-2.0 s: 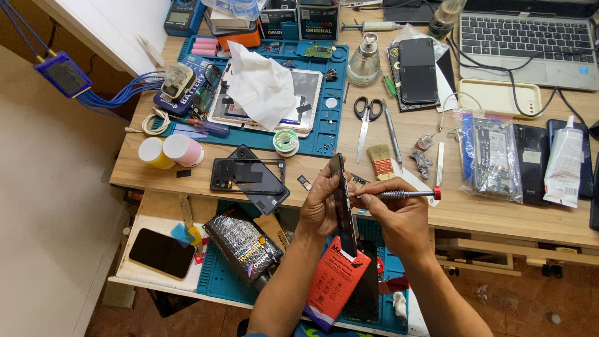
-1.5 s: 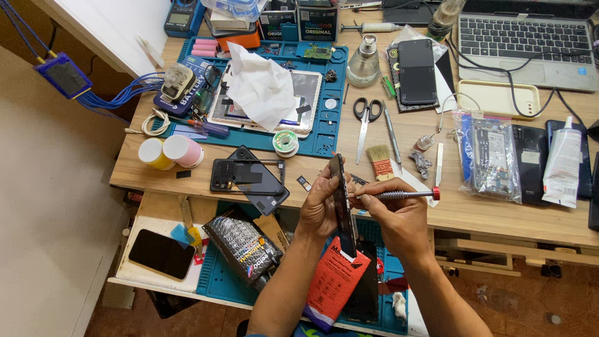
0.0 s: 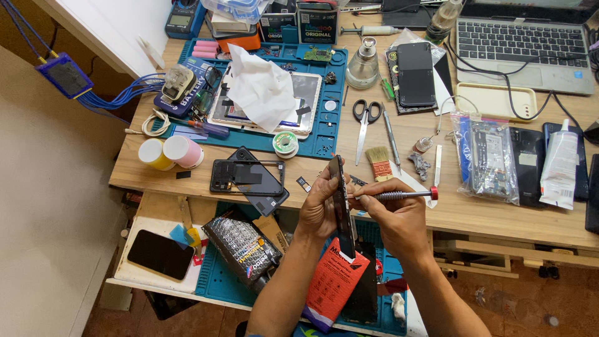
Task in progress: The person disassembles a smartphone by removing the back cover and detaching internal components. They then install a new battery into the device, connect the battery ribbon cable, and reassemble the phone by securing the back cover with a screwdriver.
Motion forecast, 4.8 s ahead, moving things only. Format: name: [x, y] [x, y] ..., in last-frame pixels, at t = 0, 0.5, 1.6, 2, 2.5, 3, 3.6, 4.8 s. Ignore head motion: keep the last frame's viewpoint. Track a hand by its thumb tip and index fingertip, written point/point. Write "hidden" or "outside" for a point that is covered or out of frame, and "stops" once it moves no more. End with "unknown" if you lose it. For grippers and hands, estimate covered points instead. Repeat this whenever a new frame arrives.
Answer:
red-capped precision screwdriver: [399, 195] [399, 195] [399, 195] [400, 195] [399, 195] [399, 195] [411, 195] [403, 208]
left hand: [340, 184]/[344, 163] [341, 184]/[344, 165] [341, 184]/[344, 165] [341, 184]/[344, 165] [341, 185]/[344, 165] [340, 184]/[344, 165] [340, 185]/[341, 168] [322, 169]/[335, 157]
right hand: [359, 200]/[363, 196] [360, 202]/[364, 196] [360, 203]/[365, 197] [360, 202]/[366, 197] [360, 203]/[365, 197] [360, 202]/[364, 198] [374, 199]/[378, 195] [369, 207]/[364, 204]

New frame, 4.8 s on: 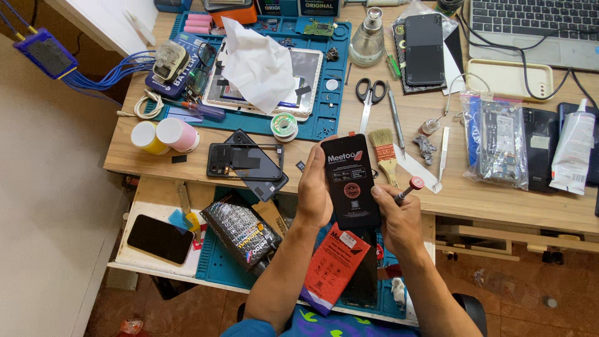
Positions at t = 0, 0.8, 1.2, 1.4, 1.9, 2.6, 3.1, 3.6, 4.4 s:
smartphone with open back: [351, 182] [359, 176] [363, 173] stops
red-capped precision screwdriver: [405, 193] [415, 193] [417, 197] [413, 201] [411, 204] [411, 203] [422, 192] [416, 200] [414, 204]
left hand: [320, 153]/[334, 139] [337, 168]/[346, 156] [343, 171]/[350, 160] [343, 171]/[352, 159] [344, 172]/[352, 157] [342, 171]/[351, 157] [345, 170]/[348, 161] stops
right hand: [370, 192]/[364, 189] [378, 188]/[371, 183] [384, 187]/[378, 182] [386, 190]/[381, 184] [385, 191]/[380, 187] [385, 191]/[379, 186] [386, 184]/[379, 178] [388, 187]/[383, 181] [389, 190]/[383, 185]

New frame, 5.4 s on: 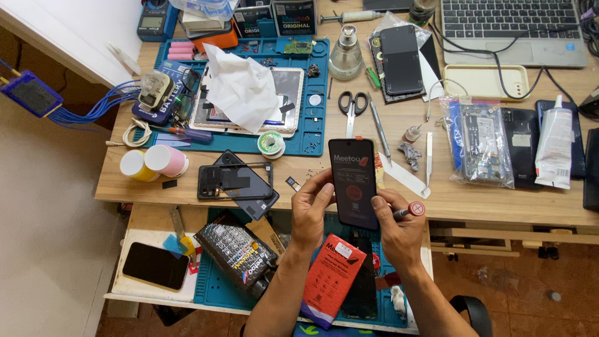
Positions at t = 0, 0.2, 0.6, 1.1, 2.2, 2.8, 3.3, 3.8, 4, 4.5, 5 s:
smartphone with open back: [355, 183] [355, 184] [350, 177] [346, 184] [343, 190] [347, 188] [351, 190] [333, 184] [345, 183] [360, 177] [349, 183]
red-capped precision screwdriver: [405, 213] [406, 210] [374, 233] [365, 237] [435, 210] [425, 203] [423, 203] [358, 223] [370, 218] [410, 187] [384, 215]
yellow-edged phone battery: hidden hidden hidden [350, 192] [342, 201] [347, 204] [349, 204] [335, 196] hidden hidden hidden
left hand: [332, 188]/[336, 172] [332, 190]/[336, 172] [346, 199]/[346, 174] [332, 195]/[346, 183] [346, 196]/[345, 177] [353, 200]/[354, 177] [355, 204]/[357, 181] [312, 192]/[330, 173] [298, 197]/[339, 170] [285, 205]/[323, 167] [309, 200]/[332, 168]
right hand: [378, 202]/[372, 197] [379, 201]/[373, 196] [354, 209]/[356, 199] [343, 222]/[349, 203] [407, 194]/[386, 192] [397, 196]/[374, 214] [400, 198]/[377, 212] [341, 216]/[343, 194] [345, 213]/[348, 193] [379, 191]/[367, 182] [356, 208]/[351, 192]

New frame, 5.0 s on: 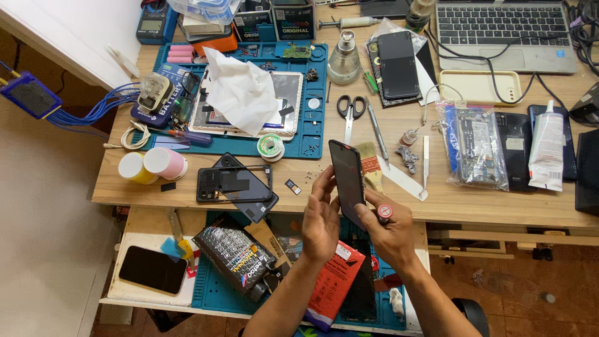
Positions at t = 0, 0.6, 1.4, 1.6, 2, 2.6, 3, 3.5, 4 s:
smartphone with open back: [349, 184] [342, 195] [353, 200] [353, 200] [354, 202] [355, 200] [355, 202] [356, 202] [359, 207]
red-capped precision screwdriver: [384, 215] [423, 209] [428, 211] [421, 217] [436, 201] [425, 221] [423, 221] [418, 227] [437, 206]
yellow-edged phone battery: hidden [345, 205] [352, 213] [352, 213] [352, 215] [352, 214] [353, 215] [354, 215] [356, 220]
left hand: [311, 201]/[332, 170] [351, 205]/[355, 187] [358, 217]/[367, 196] [358, 217]/[368, 196] [358, 220]/[367, 200] [356, 220]/[362, 201] [359, 221]/[364, 200] [358, 220]/[365, 201] [365, 225]/[371, 206]
right hand: [356, 209]/[352, 193] [389, 199]/[373, 217] [405, 210]/[393, 231] [396, 217]/[389, 233] [418, 202]/[393, 223] [405, 223]/[386, 236] [404, 223]/[382, 236] [398, 232]/[379, 240] [424, 204]/[386, 225]

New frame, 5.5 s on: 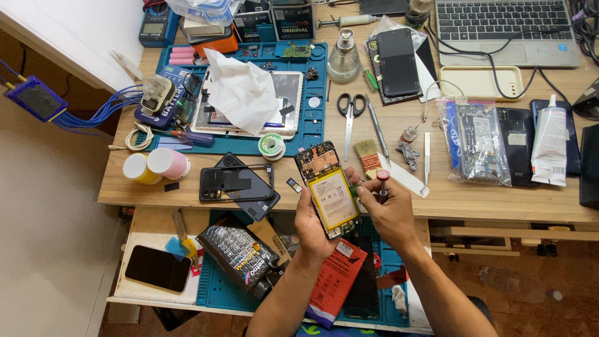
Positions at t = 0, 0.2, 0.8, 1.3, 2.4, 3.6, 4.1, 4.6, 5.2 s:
smartphone with open back: [328, 190] [327, 195] [328, 195] [326, 195] [313, 191] [328, 198] [329, 197] [327, 192] [318, 195]
red-capped precision screwdriver: [383, 186] [385, 185] [378, 196] [368, 205] [414, 209] [508, 140] [344, 201] [342, 209] [338, 214]
yellow-edged phone battery: [333, 199] [331, 204] [334, 205] [337, 206] [371, 206] [480, 141] stops
left hand: [307, 192]/[340, 172] [309, 193]/[342, 173] [319, 198]/[345, 181] [317, 204]/[340, 191] [301, 197]/[322, 178] [297, 190]/[344, 183] [311, 203]/[351, 193] [321, 203]/[353, 197] [323, 200]/[326, 179]
right hand: [362, 191]/[361, 195] [359, 195]/[360, 199] [357, 195]/[357, 200] [362, 205]/[362, 204] [386, 209]/[384, 196] [479, 142]/[482, 152] [327, 211]/[329, 211] [338, 208]/[337, 211] [321, 209]/[332, 214]

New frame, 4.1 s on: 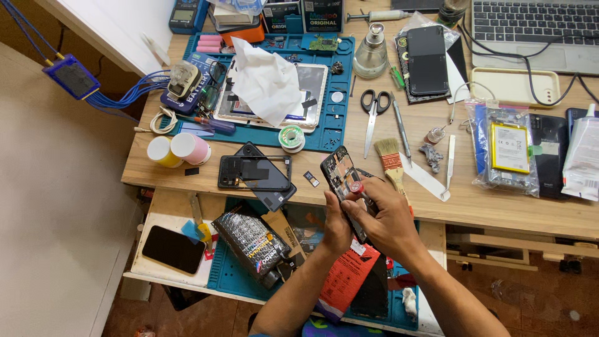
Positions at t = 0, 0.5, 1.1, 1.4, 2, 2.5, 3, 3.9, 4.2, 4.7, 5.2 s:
smartphone with open back: [347, 192] [346, 187] [337, 189] [340, 188] [337, 188] [323, 186] [322, 187] [215, 221] [200, 239] [229, 227] [248, 220]
red-capped precision screwdriver: [364, 197] [361, 204] [357, 209] [367, 207] [528, 149] [541, 142] [556, 138] [395, 150] [292, 150] [277, 156] [290, 156]
yellow-edged phone battery: [510, 148] [510, 148] [510, 148] [510, 148] [510, 148] [510, 148] [510, 147] [360, 177] [275, 176] [267, 178] [273, 179]
left hand: [328, 197]/[369, 190] [339, 198]/[371, 194] [341, 195]/[346, 174] [340, 199]/[349, 178] [313, 192]/[344, 174] [297, 188]/[327, 169] [296, 188]/[326, 168] [179, 240]/[205, 196] [165, 255]/[193, 212] [193, 235]/[222, 200] [211, 226]/[242, 193]
right hand: [345, 205]/[348, 205] [357, 204]/[356, 206] [341, 203]/[351, 209] [356, 199]/[358, 202] [494, 158]/[531, 154] [495, 164]/[561, 133] [536, 149]/[539, 146] [380, 163]/[377, 161] [284, 161]/[283, 161] [279, 168]/[283, 162] [293, 171]/[291, 156]

